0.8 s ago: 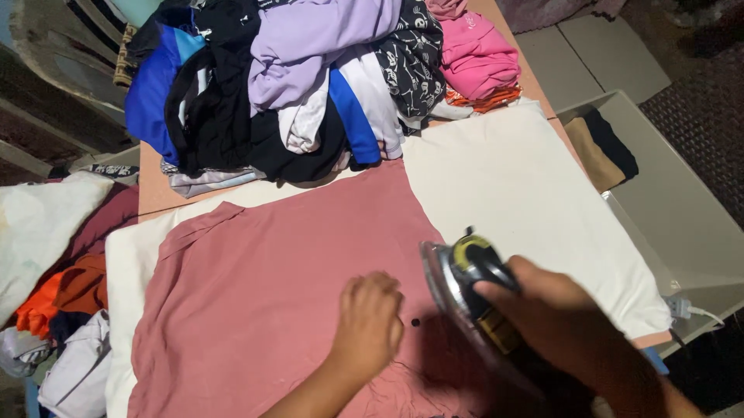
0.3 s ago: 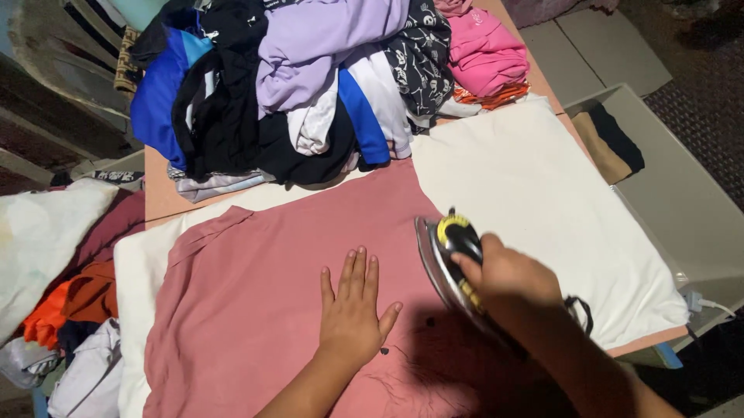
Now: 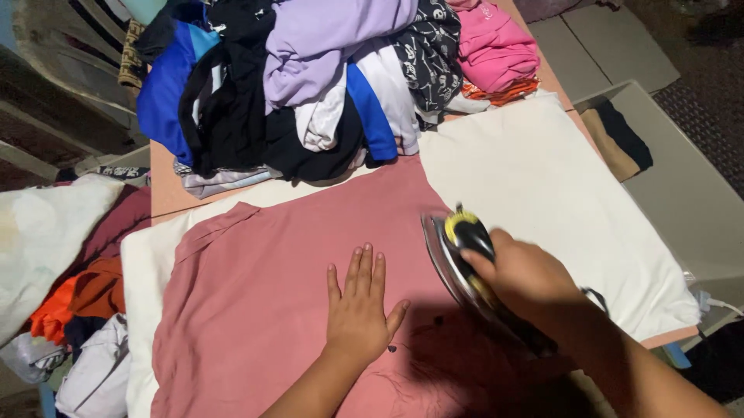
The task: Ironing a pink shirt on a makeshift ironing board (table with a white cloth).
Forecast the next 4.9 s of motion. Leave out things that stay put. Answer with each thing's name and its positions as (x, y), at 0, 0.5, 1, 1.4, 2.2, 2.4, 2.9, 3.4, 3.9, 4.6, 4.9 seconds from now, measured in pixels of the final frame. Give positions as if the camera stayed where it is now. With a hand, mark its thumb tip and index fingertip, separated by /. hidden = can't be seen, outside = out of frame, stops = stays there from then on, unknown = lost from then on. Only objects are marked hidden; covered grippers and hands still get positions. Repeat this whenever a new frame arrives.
black and yellow clothes iron: (478, 274) (439, 240) (433, 308) (306, 398) outside outside outside outside outside outside outside
left hand: (405, 302)/(378, 250) (404, 302)/(375, 254) (309, 340)/(286, 297) (214, 389)/(161, 370) outside outside outside outside (234, 382)/(212, 350) (171, 288)/(163, 287) (134, 285)/(127, 286)
right hand: (469, 253)/(497, 255) (434, 225)/(464, 222) (463, 291)/(460, 256) (360, 369)/(354, 330) (345, 365)/(336, 319) outside/(250, 377) outside/(186, 408) outside/(172, 386) (301, 313)/(332, 273) (338, 264)/(368, 237) (226, 278)/(265, 243)

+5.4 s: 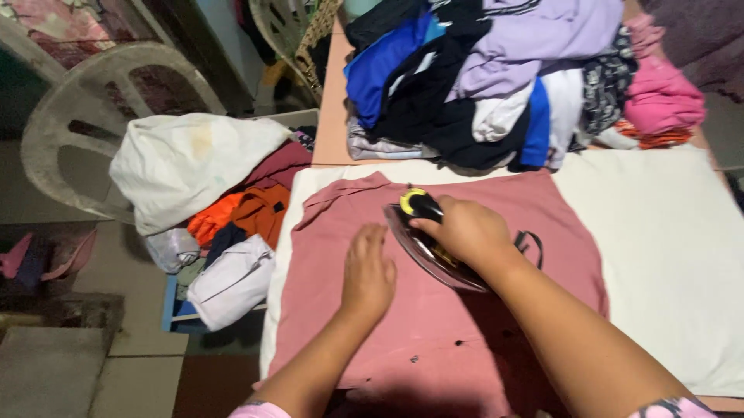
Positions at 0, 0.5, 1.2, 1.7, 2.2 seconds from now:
black and yellow clothes iron: (439, 240) outside outside stops
dusty pink buttoned shirt: (436, 296) (436, 296) (444, 284) (559, 319) (553, 329)
left hand: (387, 259)/(380, 228) (427, 284)/(403, 247) (312, 333)/(272, 330) (452, 349)/(430, 340) (420, 353)/(398, 345)
right hand: (414, 224)/(440, 211) (640, 210)/(679, 224) (603, 222)/(601, 189) (443, 347)/(414, 329) (515, 261)/(520, 244)

